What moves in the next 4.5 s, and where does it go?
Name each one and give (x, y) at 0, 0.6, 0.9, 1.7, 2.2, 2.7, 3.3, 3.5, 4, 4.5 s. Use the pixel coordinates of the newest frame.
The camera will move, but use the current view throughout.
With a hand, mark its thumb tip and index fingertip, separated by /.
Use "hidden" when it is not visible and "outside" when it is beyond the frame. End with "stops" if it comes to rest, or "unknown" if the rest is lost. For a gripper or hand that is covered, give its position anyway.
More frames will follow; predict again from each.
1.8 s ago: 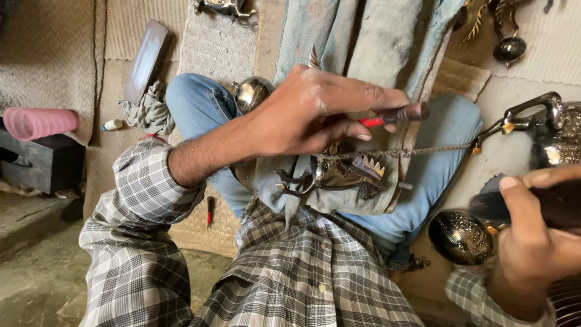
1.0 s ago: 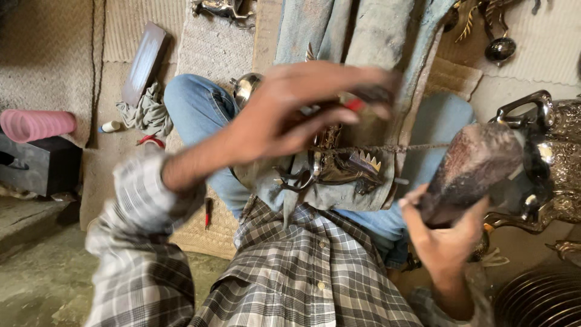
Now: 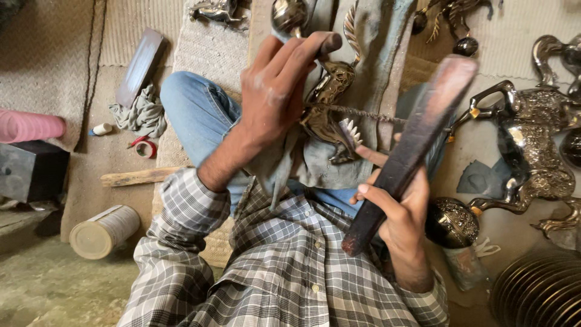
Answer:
metal chisel with red band: (318, 50) (268, 83) (274, 51) (374, 61) (461, 50) (481, 63) (493, 92) (497, 90) (506, 76) (488, 62)
dark wooden mallet bar: (410, 153) (426, 110) (430, 90) (540, 137) (528, 123) (567, 146) (503, 124) (501, 126) outside (526, 100)
small metal horse figurine on a ball: (327, 91) (378, 132) stops
thin twisted rope: (363, 114) (354, 104) (356, 110) (414, 121) stops
left hand: (311, 60)/(324, 35) (266, 86)/(271, 72) (282, 60)/(279, 29) (377, 75)/(380, 59) (446, 68)/(487, 24) (461, 75)/(518, 35) (484, 89)/(526, 69) (488, 82)/(527, 71) (484, 87)/(517, 71) (468, 66)/(517, 45)
right hand: (365, 189)/(393, 138) (391, 160)/(403, 110) (390, 144)/(413, 92) (466, 135)/(479, 131) (464, 146)/(484, 139) (520, 147)/outside (483, 162)/(523, 127) (482, 159)/(511, 134) (514, 151)/outside (499, 135)/(540, 102)

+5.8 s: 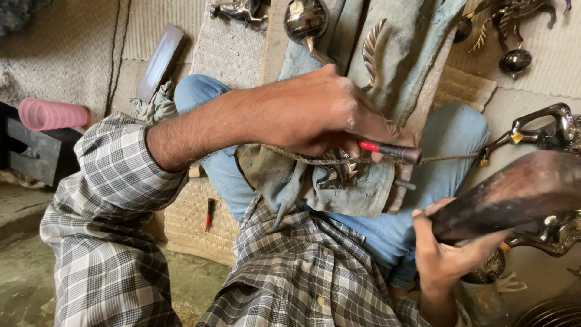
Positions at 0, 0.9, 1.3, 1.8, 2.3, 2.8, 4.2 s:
metal chisel with red band: (378, 148) (254, 41) (317, 47) (301, 47) (262, 129) (294, 117) (386, 124)
dark wooden mallet bar: (499, 202) (414, 168) (373, 174) (405, 137) (355, 115) (472, 178) (494, 164)
small metal horse figurine on a ball: (338, 165) (338, 165) (341, 101) (354, 126) (324, 117) (339, 69) (339, 69)
thin twisted rope: (363, 161) (363, 161) (363, 161) (363, 161) (337, 155) (383, 135) (383, 135)
left hand: (352, 154)/(401, 133) (254, 57)/(242, 6) (314, 61)/(327, 12) (299, 64)/(315, 32) (249, 144)/(259, 123) (292, 122)/(302, 105) (375, 126)/(420, 110)
right hand: (422, 208)/(506, 196) (362, 215)/(388, 169) (335, 214)/(361, 165) (357, 181)/(384, 148) (338, 169)/(363, 127) (399, 198)/(438, 185) (473, 188)/(520, 182)

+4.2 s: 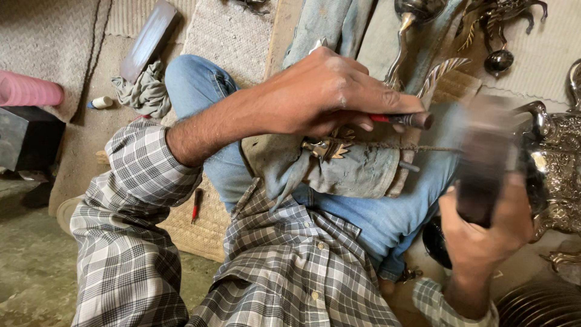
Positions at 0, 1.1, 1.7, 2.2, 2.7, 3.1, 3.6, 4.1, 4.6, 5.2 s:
metal chisel with red band: (389, 119) (348, 75) (356, 66) (336, 38) (349, 93) (337, 89) (340, 95) (342, 114) (335, 127) (301, 93)
dark wooden mallet bar: (484, 163) (521, 75) (519, 39) (468, 67) (437, 108) (429, 102) (491, 114) (412, 132) (431, 157) (421, 143)
left hand: (376, 121)/(425, 105) (338, 89)/(357, 47) (347, 81)/(364, 35) (344, 54)/(345, 8) (326, 98)/(354, 74) (315, 97)/(344, 69) (311, 100)/(341, 79) (328, 113)/(363, 98) (324, 124)/(361, 111) (305, 102)/(307, 73)
right hand: (462, 188)/(511, 181) (480, 138)/(535, 64) (496, 104)/(536, 18) (483, 121)/(513, 41) (437, 149)/(468, 109) (435, 141)/(462, 109) (449, 151)/(470, 122) (409, 169)/(453, 141) (381, 180)/(438, 161) (396, 174)/(435, 153)

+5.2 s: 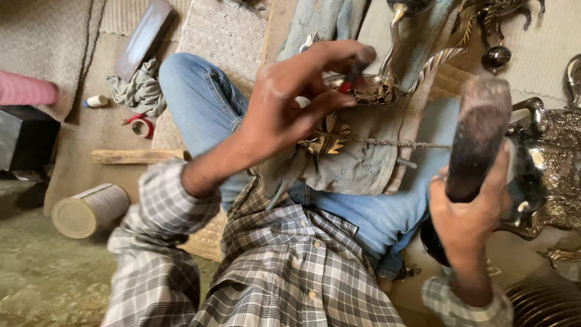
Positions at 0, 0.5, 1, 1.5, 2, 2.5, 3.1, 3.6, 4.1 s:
metal chisel with red band: (350, 81) (354, 89) (331, 93) (328, 97) (324, 101) (321, 105) (355, 124) (366, 137) (355, 148)
dark wooden mallet bar: (477, 141) (565, 149) (447, 84) (398, 93) (395, 94) (433, 89) (533, 113) (450, 144) (453, 160)
left hand: (352, 93)/(364, 55) (346, 104)/(357, 70) (331, 99)/(333, 71) (317, 115)/(295, 91) (318, 120)/(281, 93) (335, 107)/(338, 75) (342, 130)/(365, 106) (342, 138)/(380, 122) (338, 137)/(373, 131)
right hand: (441, 176)/(499, 152) (509, 156)/(522, 151) (512, 137)/(480, 79) (487, 135)/(437, 98) (494, 125)/(442, 74) (507, 134)/(486, 58) (484, 172)/(492, 162) (453, 190)/(480, 152) (434, 195)/(479, 162)

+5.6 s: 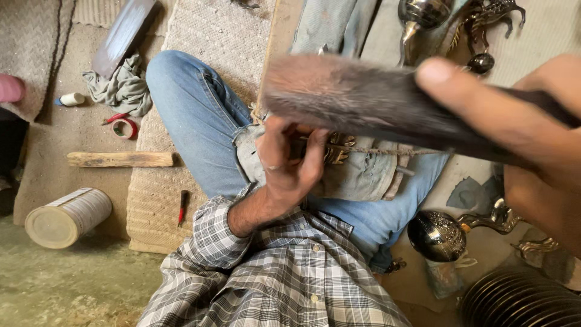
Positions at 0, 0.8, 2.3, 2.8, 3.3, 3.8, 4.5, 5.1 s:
metal chisel with red band: hidden hidden (382, 132) (384, 155) (381, 99) (384, 133) (388, 141) (361, 104)
dark wooden mallet bar: (399, 107) (410, 113) (511, 134) (515, 188) (488, 230) (482, 206) (470, 176) (548, 159)
left hand: (320, 126)/(303, 108) (325, 131)/(305, 110) (362, 125)/(403, 115) (356, 143)/(410, 143) (371, 103)/(404, 85) (372, 131)/(410, 123) (379, 147)/(410, 131) (355, 107)/(378, 86)
right hand: (482, 136)/(460, 95) (499, 140)/(437, 94) (470, 191)/(514, 144) (457, 195)/(484, 187) (413, 200)/(440, 201) (419, 207)/(480, 200) (445, 202)/(480, 192) (496, 187)/(498, 175)

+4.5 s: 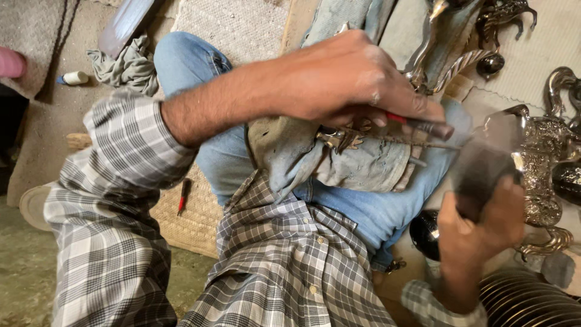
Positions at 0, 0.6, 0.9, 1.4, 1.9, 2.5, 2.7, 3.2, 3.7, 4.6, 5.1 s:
metal chisel with red band: (407, 122) (381, 81) (380, 78) (377, 87) (368, 82) (369, 70) (397, 96) (408, 103) (411, 130) (409, 94) (393, 81)
dark wooden mallet bar: (484, 168) (563, 156) (551, 139) (528, 105) (499, 62) (484, 79) (503, 93) (547, 183) (514, 169) (508, 114) (546, 85)
left hand: (396, 129)/(431, 112) (372, 88)/(405, 58) (370, 90)/(398, 49) (366, 97)/(388, 69) (362, 93)/(373, 57) (371, 82)/(371, 42) (388, 96)/(423, 75) (380, 90)/(436, 83) (394, 125)/(438, 114) (373, 91)/(428, 74) (373, 91)/(410, 54)
right hand: (455, 196)/(497, 182) (506, 183)/(510, 171) (557, 174)/(560, 169) (546, 149)/(560, 139) (539, 123)/(535, 72) (545, 128)/(569, 55) (516, 156)/(572, 102) (501, 174)/(539, 155) (460, 180)/(542, 179) (502, 166)/(555, 125) (504, 152)/(521, 127)

